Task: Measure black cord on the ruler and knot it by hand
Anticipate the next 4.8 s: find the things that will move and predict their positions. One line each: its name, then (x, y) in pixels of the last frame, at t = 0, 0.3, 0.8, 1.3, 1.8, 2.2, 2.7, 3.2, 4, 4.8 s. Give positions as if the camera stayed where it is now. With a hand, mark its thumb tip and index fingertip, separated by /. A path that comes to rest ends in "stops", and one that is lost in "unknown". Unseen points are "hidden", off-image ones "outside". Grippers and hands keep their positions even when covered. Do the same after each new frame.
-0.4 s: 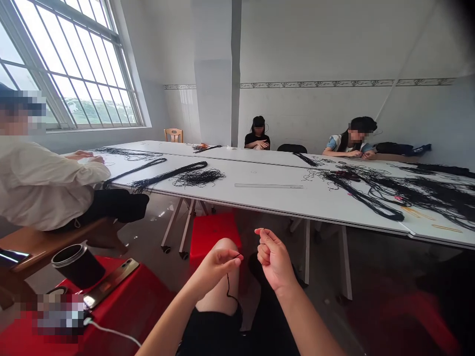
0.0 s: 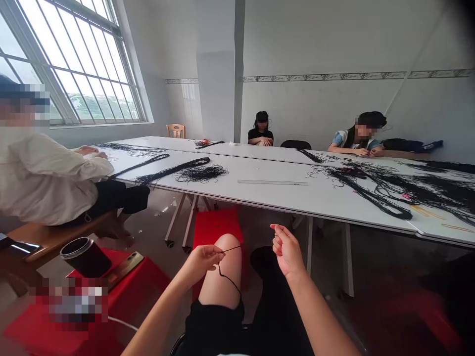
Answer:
thin black cord: (226, 259) (223, 256) (235, 255) (248, 236) (247, 194) (257, 172) stops
left hand: (226, 255)/(225, 260) (227, 245)/(227, 250) (233, 260)/(232, 253) (236, 214)/(233, 216) (237, 191)/(234, 193) (245, 174)/(242, 172) (245, 167)/(244, 167) (236, 170)/(236, 170) (229, 171)/(227, 171) (230, 170)/(228, 172)
right hand: (276, 227)/(271, 229) (256, 242)/(254, 240) (242, 235)/(241, 242) (249, 222)/(247, 230) (258, 192)/(258, 197) (259, 170)/(258, 175) (260, 167)/(260, 173) (265, 169)/(267, 176) (272, 170)/(271, 175) (269, 169)/(271, 174)

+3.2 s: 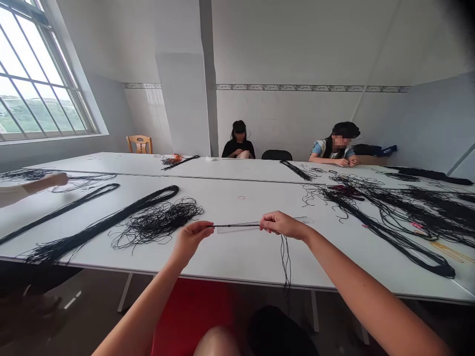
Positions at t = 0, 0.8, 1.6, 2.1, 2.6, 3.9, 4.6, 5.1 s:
thin black cord: (254, 226) (253, 226) (249, 221) (250, 219) (250, 219) (247, 238) (251, 253) (262, 302)
left hand: (214, 229)/(213, 225) (201, 231)/(199, 226) (203, 226)/(201, 224) (203, 226)/(202, 224) (201, 225)/(201, 225) (244, 238)/(243, 245) (240, 254)/(244, 258) (260, 303)/(259, 308)
right hand: (260, 224)/(262, 232) (271, 224)/(268, 229) (264, 219)/(266, 223) (265, 216)/(267, 221) (262, 217)/(264, 221) (251, 235)/(252, 243) (261, 250)/(261, 261) (270, 299)/(264, 305)

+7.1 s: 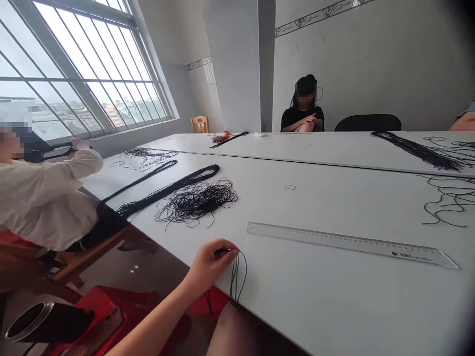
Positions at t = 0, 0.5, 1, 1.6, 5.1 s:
thin black cord: (237, 274) outside outside outside hidden
left hand: (239, 252)/(238, 256) outside outside outside unknown

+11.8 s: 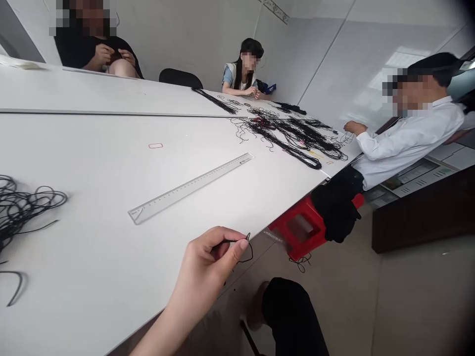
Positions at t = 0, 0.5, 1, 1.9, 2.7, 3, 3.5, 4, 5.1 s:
thin black cord: (243, 246) (244, 252) (241, 269) outside outside outside outside outside outside
left hand: (246, 241)/(246, 246) (248, 241)/(243, 242) (249, 242)/(239, 240) outside outside outside outside outside outside

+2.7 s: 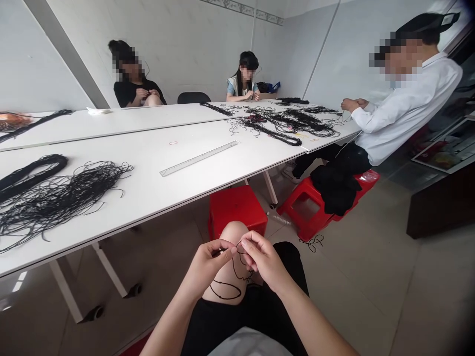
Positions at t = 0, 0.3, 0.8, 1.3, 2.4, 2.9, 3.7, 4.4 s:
thin black cord: (233, 271) (235, 266) (233, 260) (239, 258) (227, 270) (256, 250) (260, 258) (260, 252)
left hand: (236, 248)/(238, 252) (232, 245)/(233, 252) (226, 238)/(228, 247) (231, 238)/(237, 248) (201, 267)/(203, 268) (256, 249)/(259, 249) (261, 239)/(262, 242) (259, 252)/(259, 253)
right hand: (244, 239)/(242, 249) (244, 237)/(241, 246) (244, 230)/(244, 237) (261, 238)/(257, 244) (249, 250)/(248, 259) (267, 241)/(263, 247) (272, 226)/(269, 230) (269, 235)/(263, 240)

